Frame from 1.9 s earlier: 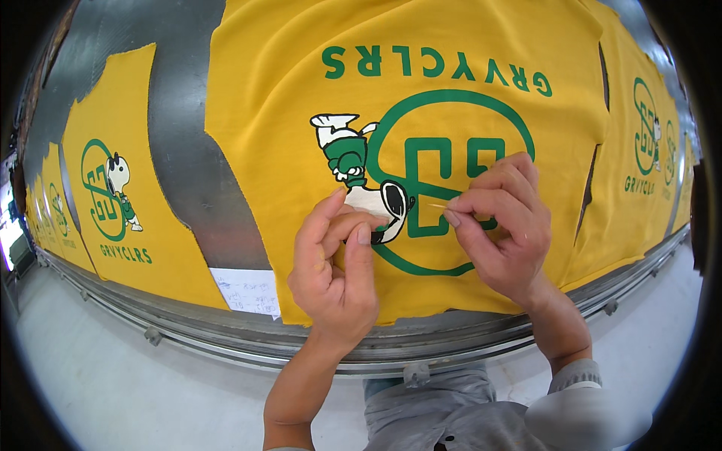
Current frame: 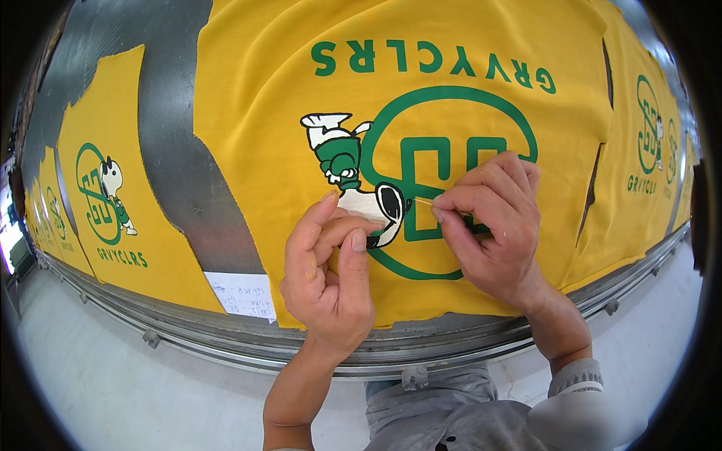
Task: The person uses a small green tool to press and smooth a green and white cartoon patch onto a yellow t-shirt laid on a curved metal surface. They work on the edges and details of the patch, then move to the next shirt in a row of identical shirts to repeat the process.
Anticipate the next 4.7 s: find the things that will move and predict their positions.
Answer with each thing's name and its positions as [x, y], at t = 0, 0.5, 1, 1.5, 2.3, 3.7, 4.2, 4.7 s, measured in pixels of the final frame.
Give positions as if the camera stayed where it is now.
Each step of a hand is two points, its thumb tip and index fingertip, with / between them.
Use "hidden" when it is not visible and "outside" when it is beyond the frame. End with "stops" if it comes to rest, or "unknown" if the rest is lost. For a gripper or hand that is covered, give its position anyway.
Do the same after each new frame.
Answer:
thin wooden toothpick: hidden [425, 202] [426, 204] [420, 227] [399, 237] hidden [419, 207] [419, 206]

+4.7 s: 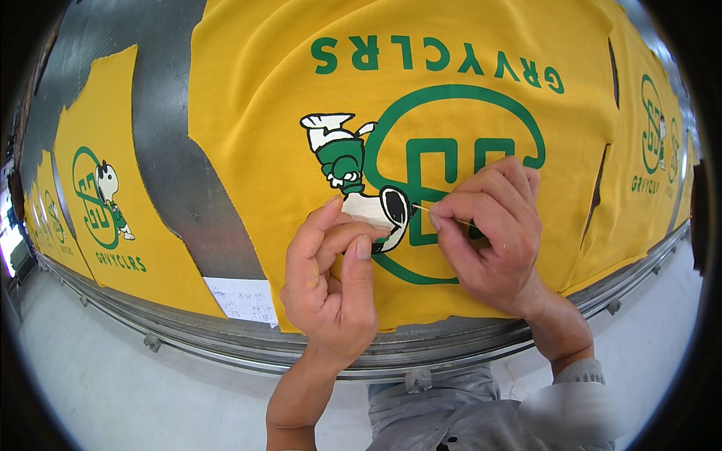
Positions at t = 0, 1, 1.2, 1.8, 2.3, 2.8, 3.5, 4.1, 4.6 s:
thin wooden toothpick: [424, 209] [480, 345] [548, 336] [650, 227] [650, 227] [660, 242] hidden hidden hidden
left hand: [358, 242]/[332, 200] [316, 283]/[286, 236] [458, 288]/[428, 241] [617, 245]/[606, 226] [625, 242]/[612, 226] [669, 207]/[662, 189] [671, 219]/[665, 206] unknown
right hand: [448, 217]/[450, 213] [493, 346]/[494, 343] [556, 336]/[557, 332] [651, 232]/[651, 232] [652, 230]/[651, 230] [661, 244]/[662, 243] [669, 205]/[668, 205] [674, 204]/[671, 203] [670, 223]/[668, 221]

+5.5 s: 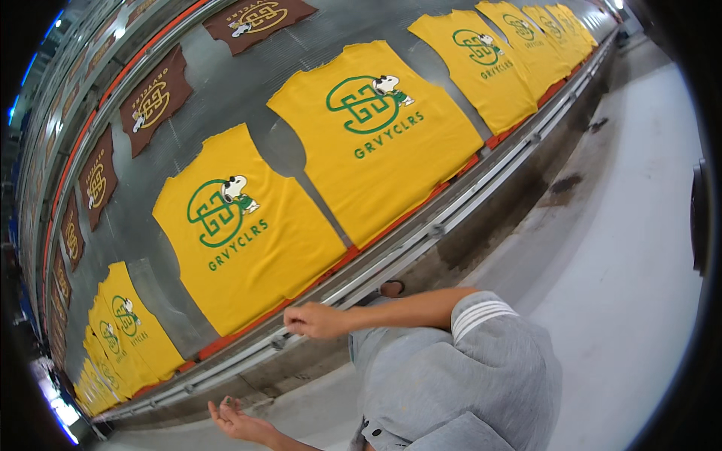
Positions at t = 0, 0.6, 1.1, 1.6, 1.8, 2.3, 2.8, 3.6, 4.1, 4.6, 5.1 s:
left hand: [221, 411]/[210, 405] [397, 388]/[381, 395] [466, 310]/[455, 307] [564, 283]/[550, 295] [570, 271]/[557, 283] [575, 232]/[568, 239] [597, 203]/[591, 210] [593, 180]/[584, 185] [598, 147]/[593, 151] [610, 153]/[606, 161] [601, 68]/[600, 73]
right hand: [288, 330]/[290, 329] [456, 215]/[452, 215] [492, 174]/[489, 173] [504, 169]/[500, 168] [542, 152]/[537, 153] [567, 85]/[566, 86] [569, 92]/[568, 94] [570, 86]/[569, 86] [570, 83]/[567, 83] [581, 64]/[579, 64] [581, 49]/[579, 50]

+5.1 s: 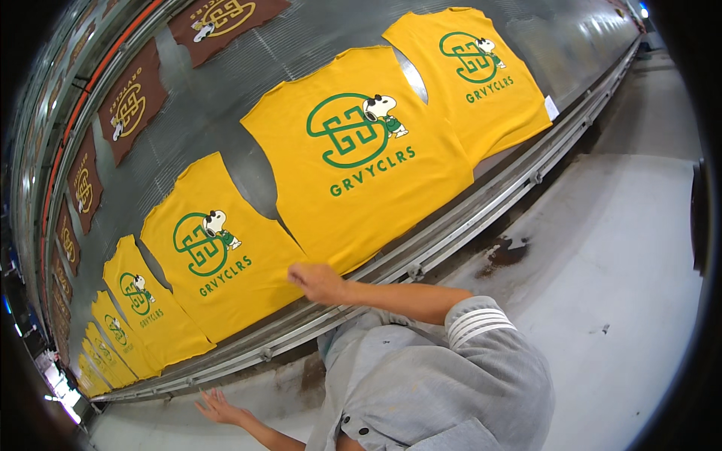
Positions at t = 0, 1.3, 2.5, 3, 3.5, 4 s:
thin wooden toothpick: hidden hidden hidden [140, 191] [128, 203] [109, 226]
yellow printed t-shirt panel: [217, 255] [217, 255] [217, 255] [217, 255] [259, 266] [248, 267]
left hand: [203, 397]/[197, 400] [207, 358]/[191, 366] [202, 305]/[189, 318] [199, 312]/[189, 323] [217, 317]/[209, 311] [204, 290]/[192, 290]
right hand: [290, 282]/[292, 278] [319, 202]/[316, 200] [157, 201]/[156, 201] [147, 192]/[145, 190] [130, 190]/[128, 179] [111, 228]/[115, 222]

